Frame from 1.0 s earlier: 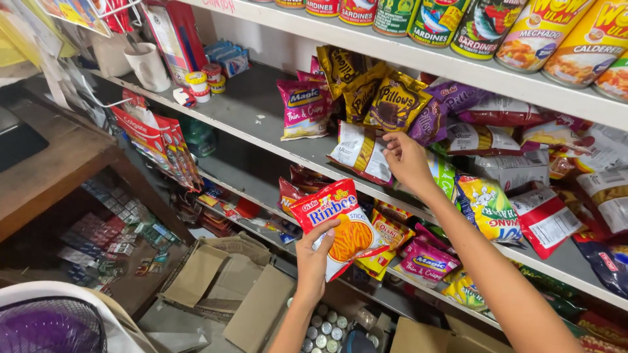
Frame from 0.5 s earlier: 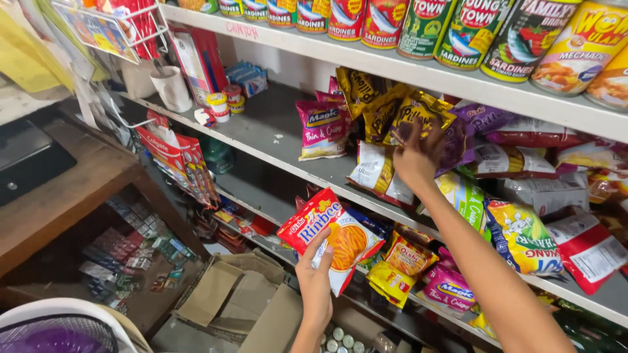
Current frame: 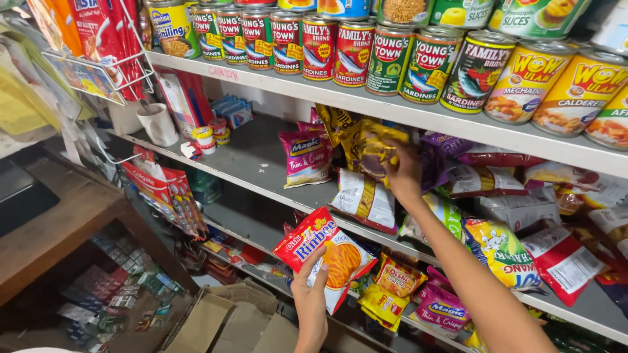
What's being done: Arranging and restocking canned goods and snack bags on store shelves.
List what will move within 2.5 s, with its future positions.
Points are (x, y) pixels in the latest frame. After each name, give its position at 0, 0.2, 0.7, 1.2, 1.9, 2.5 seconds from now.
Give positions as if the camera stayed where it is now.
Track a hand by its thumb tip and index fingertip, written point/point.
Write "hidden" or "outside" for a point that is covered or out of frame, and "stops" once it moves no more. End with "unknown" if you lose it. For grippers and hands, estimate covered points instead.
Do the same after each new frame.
red Rinbee snack bag: (325, 258) (330, 257) (348, 254) (453, 337) outside outside
yellow Pillows snack bag: (379, 151) (369, 158) (416, 242) (543, 292) outside outside
left hand: (327, 265)/(324, 249) (332, 266)/(330, 251) (373, 276)/(375, 268) (455, 319)/(456, 314) outside outside
right hand: (386, 162)/(388, 139) (384, 174)/(377, 154) (444, 255)/(455, 218) (588, 308)/(606, 265) outside outside

